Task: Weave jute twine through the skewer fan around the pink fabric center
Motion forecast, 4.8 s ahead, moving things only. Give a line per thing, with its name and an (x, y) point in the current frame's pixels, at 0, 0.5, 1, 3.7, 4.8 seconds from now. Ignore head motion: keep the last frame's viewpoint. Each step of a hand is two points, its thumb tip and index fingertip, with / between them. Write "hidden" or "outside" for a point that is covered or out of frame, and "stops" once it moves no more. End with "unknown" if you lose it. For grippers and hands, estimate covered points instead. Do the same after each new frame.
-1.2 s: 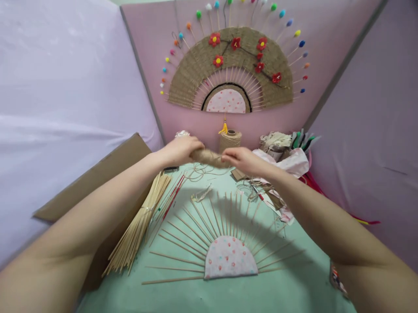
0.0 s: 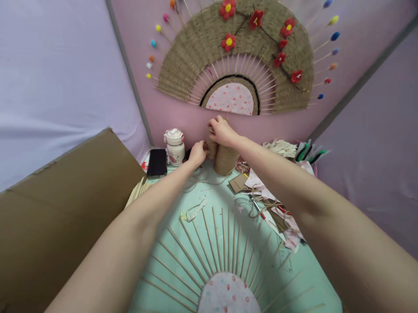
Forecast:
skewer fan with pink fabric center: (227, 296) (227, 296) (227, 296) (227, 296) outside
pink fabric piece: (260, 183) (260, 183) (276, 180) (288, 172) (290, 176)
loose jute twine strand: (196, 178) (200, 172) (197, 180) (198, 186) (193, 117)
left hand: (209, 152)/(208, 145) (204, 166)/(205, 159) (244, 205)/(244, 200) (95, 32)/(157, 47) outside
right hand: (212, 135)/(208, 126) (236, 136)/(236, 125) (282, 172)/(281, 173) (281, 177)/(287, 161) (253, 261)/(253, 253)

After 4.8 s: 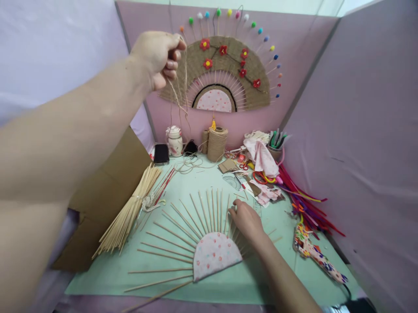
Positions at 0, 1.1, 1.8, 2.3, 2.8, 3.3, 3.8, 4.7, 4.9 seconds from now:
skewer fan with pink fabric center: (216, 254) (223, 239) (223, 239) (223, 239) (223, 239) (223, 239) (224, 238) (224, 234) (225, 225)
loose jute twine strand: (181, 104) (193, 160) (204, 191) (198, 204) (200, 201) (199, 198) (201, 198) (200, 195) (201, 193)
left hand: (180, 39)/(184, 49) (207, 112)/(198, 109) (217, 168)/(218, 168) (194, 277)/(194, 281) (242, 284)/(246, 283) (235, 263)/(235, 263) (231, 260)/(230, 263) (217, 253)/(222, 242) (215, 240)/(220, 229)
right hand: (232, 208)/(233, 206) (238, 195)/(240, 201) (247, 190)/(240, 190) (247, 271)/(240, 271) (249, 282)/(246, 284) (256, 258)/(257, 262) (252, 254)/(253, 256) (250, 249)/(250, 251) (250, 239)/(250, 242)

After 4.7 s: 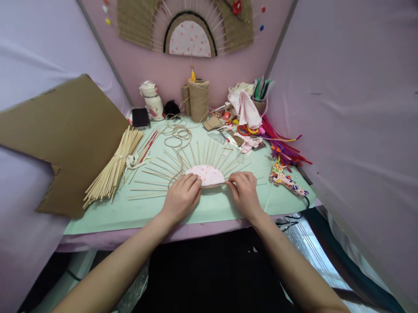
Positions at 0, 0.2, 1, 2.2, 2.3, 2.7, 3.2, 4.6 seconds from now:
skewer fan with pink fabric center: (205, 175) (205, 166) (208, 160) (195, 179) (195, 180) (195, 180) (196, 181) (196, 167)
patterned hot glue gun: (286, 181) (286, 181) (286, 181) (286, 181) (286, 181) (285, 180) (281, 185) (255, 193)
loose jute twine strand: (178, 142) (177, 138) (182, 134) (180, 139) (180, 139) (181, 141) (179, 137) (178, 135)
left hand: (198, 189)/(203, 181) (195, 178)/(201, 170) (185, 174)/(208, 172) (184, 196)/(197, 192) (184, 196)/(198, 191) (173, 202)/(185, 199) (190, 198)/(189, 170) (187, 182)/(182, 157)
right hand: (228, 181)/(228, 184) (226, 172)/(227, 175) (235, 165)/(234, 170) (273, 177)/(274, 176) (285, 180)/(288, 177) (280, 184)/(284, 176) (279, 191)/(274, 197) (252, 205)/(245, 224)

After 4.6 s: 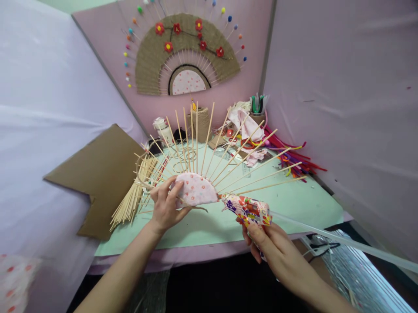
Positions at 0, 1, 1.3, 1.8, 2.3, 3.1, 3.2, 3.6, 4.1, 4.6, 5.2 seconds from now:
skewer fan with pink fabric center: (196, 188) (197, 188) (197, 187) (197, 186) (198, 186) (207, 183) (207, 184) stops
patterned hot glue gun: (250, 210) (248, 210) (248, 211) (248, 210) (249, 211) (305, 202) (302, 195) (306, 197) stops
loose jute twine strand: (180, 162) (181, 162) (180, 162) (181, 161) (182, 161) (188, 160) (188, 159) (192, 160) (188, 166) stops
left hand: (192, 202)/(182, 180) (193, 203)/(182, 182) (193, 201)/(182, 180) (193, 200)/(183, 180) (194, 200)/(184, 179) (203, 196)/(203, 177) (203, 196)/(203, 178) (206, 194)/(202, 198) (218, 210)/(219, 210) (222, 215)/(224, 216) (217, 210)/(218, 210)
right hand: (249, 223)/(248, 244) (245, 223)/(248, 246) (246, 223)/(251, 249) (245, 223)/(250, 248) (246, 223)/(253, 251) (307, 208)/(311, 209) (306, 203)/(309, 200) (270, 203)/(269, 190) (234, 202)/(231, 202) (225, 199)/(226, 196) (224, 199)/(224, 191)

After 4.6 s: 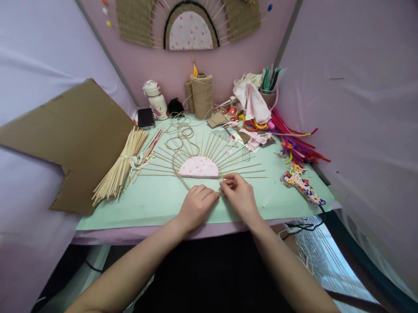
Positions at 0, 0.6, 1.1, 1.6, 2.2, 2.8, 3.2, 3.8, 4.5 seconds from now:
left hand: (217, 198)/(218, 198) (213, 192)/(213, 192) (213, 192)/(212, 195) (212, 190)/(211, 194) (207, 188)/(207, 191) (203, 187)/(205, 188) (202, 186)/(205, 188) (201, 186)/(203, 187) (199, 180)/(202, 182)
right hand: (222, 182)/(223, 179) (220, 182)/(221, 173) (222, 182)/(218, 177) (224, 179)/(223, 172) (225, 180)/(222, 172) (223, 181)/(218, 173) (225, 181)/(218, 172) (226, 180)/(221, 173) (225, 178)/(223, 170)

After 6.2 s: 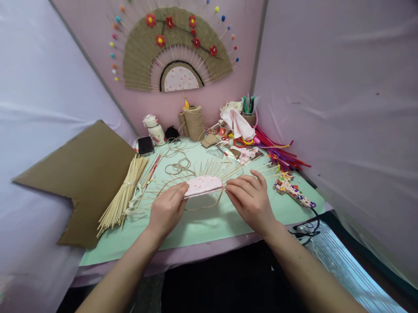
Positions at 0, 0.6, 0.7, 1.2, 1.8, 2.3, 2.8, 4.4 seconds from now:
skewer fan with pink fabric center: (203, 184) (204, 175) (205, 175) (205, 176) (209, 171) (212, 176) stops
patterned hot glue gun: (292, 191) (292, 191) (292, 191) (288, 190) (256, 191) (254, 193) (252, 193) hidden
left hand: (184, 196)/(189, 186) (187, 186)/(190, 178) (189, 184)/(191, 177) (182, 184)/(189, 181) (195, 181)/(190, 180) (190, 185)/(192, 185) (191, 189)/(192, 189) (192, 190)/(192, 190)
right hand: (228, 190)/(225, 189) (279, 186)/(283, 179) (289, 193)/(299, 182) (282, 192)/(286, 187) (254, 197)/(246, 198) (251, 199)/(245, 200) (250, 199)/(244, 202) unknown

